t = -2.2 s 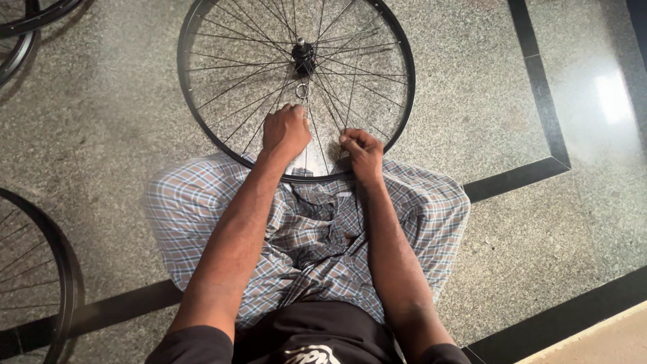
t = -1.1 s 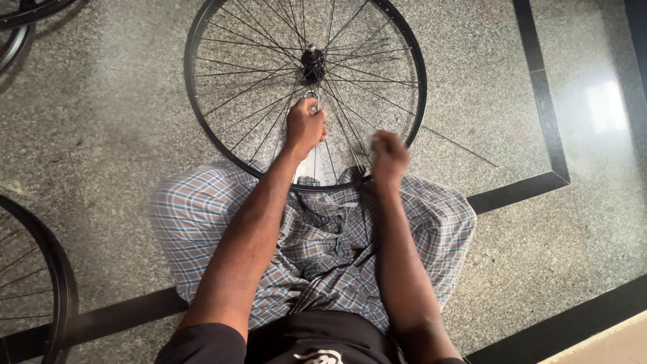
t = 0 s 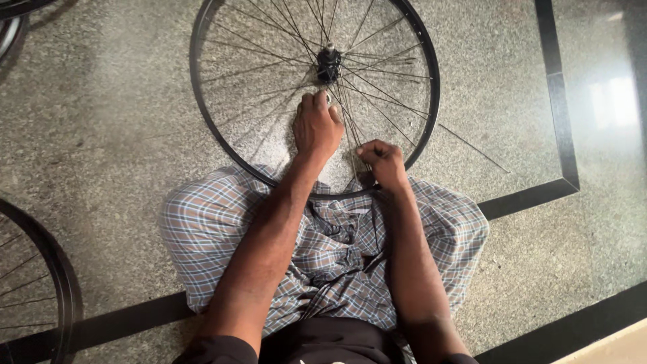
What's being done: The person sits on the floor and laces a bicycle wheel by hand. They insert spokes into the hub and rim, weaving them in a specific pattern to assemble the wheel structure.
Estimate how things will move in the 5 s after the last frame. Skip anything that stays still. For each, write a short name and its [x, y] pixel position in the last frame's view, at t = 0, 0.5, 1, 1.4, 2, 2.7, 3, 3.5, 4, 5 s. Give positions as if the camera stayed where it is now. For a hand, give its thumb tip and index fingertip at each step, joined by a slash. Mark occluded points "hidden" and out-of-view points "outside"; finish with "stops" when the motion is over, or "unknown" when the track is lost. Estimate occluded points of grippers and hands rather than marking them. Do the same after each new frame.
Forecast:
black spoked bicycle wheel: [321, 69] [323, 65] [314, 69] [320, 68] [315, 62] [316, 65] [315, 68] [312, 68] [311, 58] [317, 89]
left hand: [333, 109]/[322, 93] [346, 120]/[339, 108] [336, 121]/[324, 105] [337, 141]/[326, 129] [337, 134]/[330, 138] [340, 112]/[336, 106] [348, 114]/[345, 106] [342, 128]/[346, 116] [347, 136]/[347, 134] [356, 175]/[352, 181]
right hand: [361, 153]/[360, 152] [360, 149]/[358, 148] [381, 137]/[384, 133] [350, 155]/[349, 151] [351, 135]/[353, 132] [348, 101]/[349, 111] [359, 148]/[359, 146] [402, 150]/[404, 154] [403, 139]/[398, 145] [397, 178]/[397, 183]

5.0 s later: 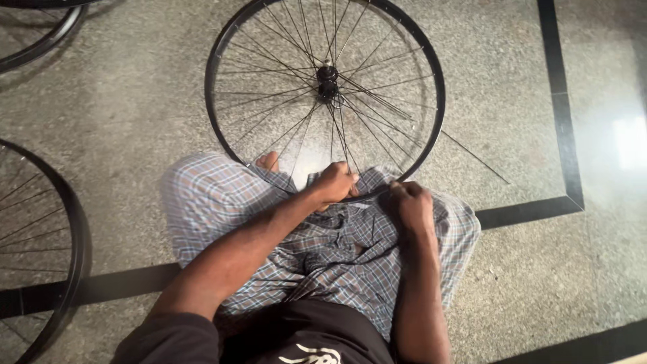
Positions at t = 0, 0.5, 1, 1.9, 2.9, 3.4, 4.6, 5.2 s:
black spoked bicycle wheel: [326, 89] [351, 118] [356, 124] [346, 127] [350, 132] [349, 132] [358, 134] [362, 130]
left hand: [358, 175]/[353, 181] [368, 218]/[371, 218] [352, 131]/[351, 132] [383, 26]/[391, 19] [353, 16]/[355, 17] [354, 17]/[356, 19] [274, 46]/[274, 29] [278, 46]/[285, 31]
right hand: [397, 180]/[396, 186] [362, 154]/[355, 158] [362, 174]/[360, 176] [355, 177]/[352, 179] [360, 182]/[356, 186] [361, 184]/[356, 188] [366, 187]/[363, 194] [368, 184]/[364, 192]

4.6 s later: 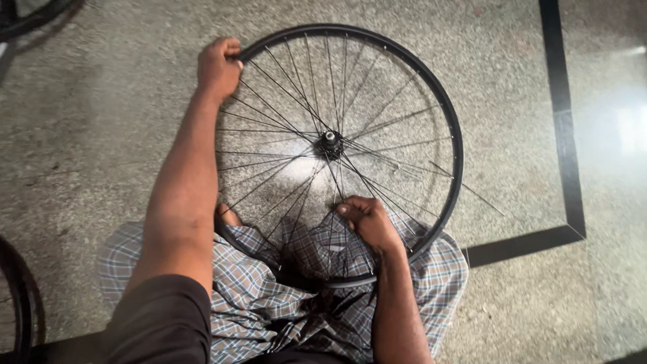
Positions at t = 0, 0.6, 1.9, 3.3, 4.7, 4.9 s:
left hand: [240, 64]/[238, 46] [244, 63]/[249, 48] [208, 88]/[204, 64] [197, 106]/[199, 110] [207, 151]/[199, 148] [207, 153]/[197, 151]
right hand: [341, 207]/[339, 214] [343, 204]/[341, 211] [339, 203]/[337, 209] [341, 199]/[342, 204] [351, 196]/[349, 201] [351, 197]/[350, 201]

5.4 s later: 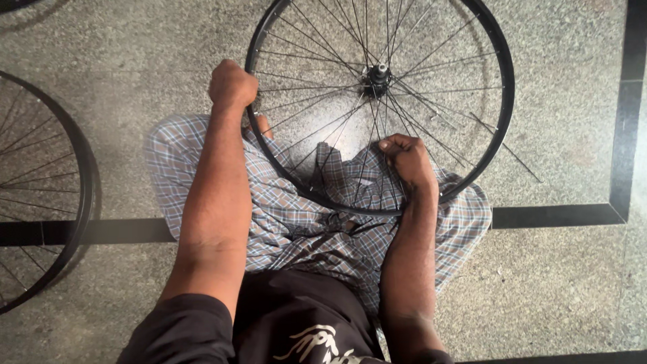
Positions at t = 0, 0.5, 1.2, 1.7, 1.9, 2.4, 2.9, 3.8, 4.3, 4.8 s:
black spoked bicycle wheel: [378, 85] [374, 83] [373, 82] [375, 83] [374, 85] [379, 71] [377, 95] [357, 34] [357, 19] [339, 6]
left hand: [247, 79]/[238, 76] [247, 46]/[247, 43] [255, 26]/[254, 15] [266, 21]/[265, 4] [264, 23]/[262, 6] [315, 26]/[314, 25] [389, 177]/[383, 168] [371, 141]/[365, 143] [365, 118]/[366, 122] [363, 108]/[363, 112]
right hand: [382, 144]/[379, 149] [378, 142]/[377, 146] [378, 141]/[376, 147] [379, 143]/[379, 149] [379, 144]/[379, 149] [383, 133]/[383, 139] [387, 143]/[387, 150] [447, 113]/[445, 112] [413, 143]/[411, 135] [389, 137]/[393, 127]

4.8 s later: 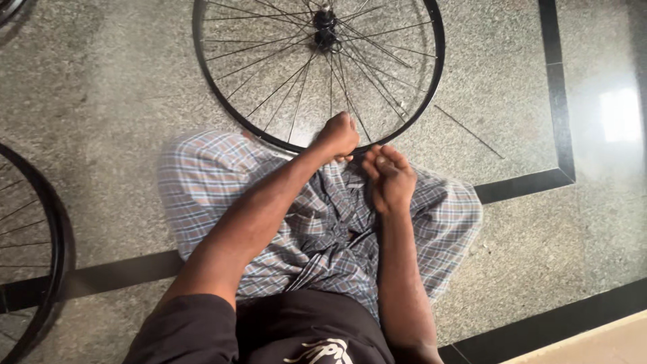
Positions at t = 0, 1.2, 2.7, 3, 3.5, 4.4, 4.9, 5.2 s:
black spoked bicycle wheel: [321, 38] [328, 37] [333, 35] [334, 33] [333, 35] [331, 28] stops
left hand: [353, 133]/[352, 136] [367, 133]/[363, 122] [365, 138]/[361, 128] [367, 138]/[363, 128] [370, 139]/[366, 128] [374, 131]/[366, 120] [370, 128]/[361, 119] [370, 144]/[365, 147]
right hand: [382, 159]/[384, 150] [373, 156]/[374, 153] [370, 155]/[369, 156] [372, 154]/[369, 160] [382, 156]/[382, 159] [372, 152]/[376, 151] [372, 150]/[380, 150] [370, 152]/[372, 154]

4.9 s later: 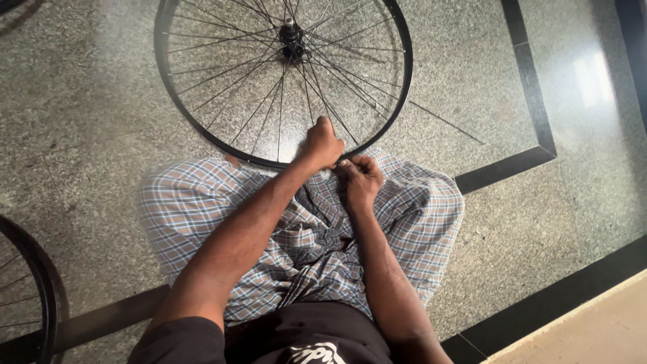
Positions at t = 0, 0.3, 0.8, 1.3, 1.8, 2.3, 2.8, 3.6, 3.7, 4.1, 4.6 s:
left hand: [341, 139]/[330, 132] [342, 155]/[338, 158] [345, 152]/[337, 159] [348, 151]/[336, 160] [349, 151]/[339, 160] [342, 151]/[333, 157] [336, 153]/[327, 153] [337, 150]/[331, 149] [339, 149]/[332, 151] [334, 148]/[327, 155] [312, 149]/[312, 144]
right hand: [345, 160]/[352, 160] [343, 163]/[344, 164] [343, 165]/[345, 167] [345, 163]/[348, 165] [344, 165]/[348, 165] [347, 158]/[348, 159] [336, 159]/[341, 162] [337, 159]/[341, 160] [337, 160]/[341, 160] [334, 160]/[338, 161] [358, 153]/[364, 143]

